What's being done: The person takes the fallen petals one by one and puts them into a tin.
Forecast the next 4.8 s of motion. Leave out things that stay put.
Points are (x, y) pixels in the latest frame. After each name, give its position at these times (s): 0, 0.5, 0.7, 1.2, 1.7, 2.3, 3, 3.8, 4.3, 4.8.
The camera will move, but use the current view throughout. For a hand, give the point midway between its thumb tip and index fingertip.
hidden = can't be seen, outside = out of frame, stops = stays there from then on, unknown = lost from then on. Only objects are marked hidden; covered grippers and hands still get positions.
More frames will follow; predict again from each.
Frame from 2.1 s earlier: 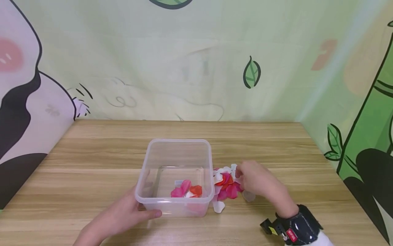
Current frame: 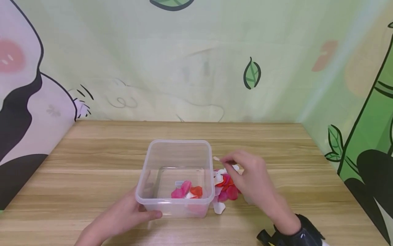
pale pink petal: (216, 159) (201, 174) (198, 179) (195, 173) stops
pale pink petal: (248, 187) (248, 187) (248, 187) (248, 187) (248, 187) (248, 187) (248, 184) (248, 187) (244, 178) (230, 160)
right hand: (218, 160) (203, 174) (200, 179) (202, 172) (221, 158) (232, 169) (240, 177) (240, 178) (236, 171) (227, 157)

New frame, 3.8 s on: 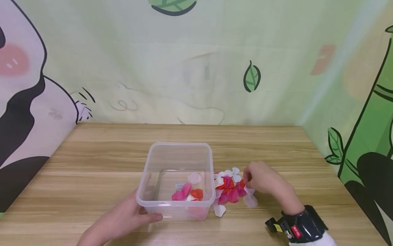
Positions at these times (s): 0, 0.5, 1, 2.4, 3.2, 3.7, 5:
pale pink petal: (249, 189) (245, 180) (231, 163) (200, 186) (196, 210) stops
white petal: (219, 181) (219, 181) (219, 181) (219, 181) (219, 181) (219, 181) (221, 172)
right hand: (241, 180) (237, 173) (227, 160) (200, 182) (222, 163) (219, 177) (220, 170)

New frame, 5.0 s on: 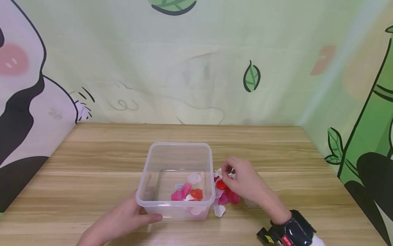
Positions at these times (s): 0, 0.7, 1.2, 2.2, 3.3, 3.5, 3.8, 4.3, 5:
white petal: (220, 172) (217, 162) (203, 174) (194, 195) stops
right hand: (219, 170) (216, 161) (205, 173) (218, 164) (218, 184) (218, 185) (219, 184) (219, 179) (222, 174)

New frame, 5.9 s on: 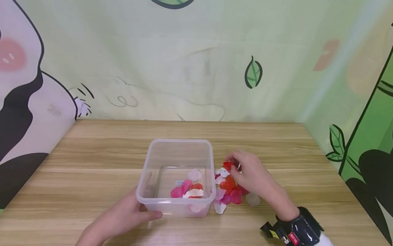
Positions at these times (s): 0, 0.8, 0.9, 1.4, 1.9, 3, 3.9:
red petal: (228, 165) (226, 165) (226, 166) (229, 165) (229, 165) (215, 164) (199, 193)
right hand: (222, 163) (221, 161) (222, 161) (222, 166) (220, 166) (213, 163) (209, 165)

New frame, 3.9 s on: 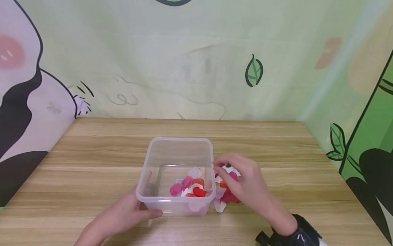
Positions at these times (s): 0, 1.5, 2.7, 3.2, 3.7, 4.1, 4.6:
magenta petal: (233, 176) (234, 174) (232, 161) (222, 158) (206, 170) (194, 173) (194, 173)
right hand: (210, 164) (227, 173) (226, 159) (220, 159) (208, 169) (209, 167) (216, 170)

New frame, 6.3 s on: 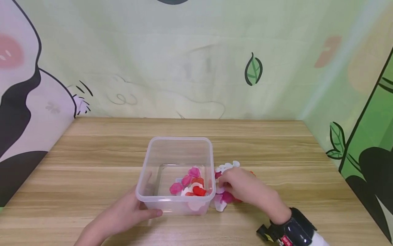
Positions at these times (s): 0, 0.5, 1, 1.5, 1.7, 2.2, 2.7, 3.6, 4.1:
pale lilac petal: (220, 190) (222, 182) (222, 171) (214, 166) (206, 172) (197, 175) (179, 172) stops
right hand: (217, 185) (221, 177) (220, 166) (214, 163) (208, 168) (204, 171) (225, 151) (240, 168) (241, 172)

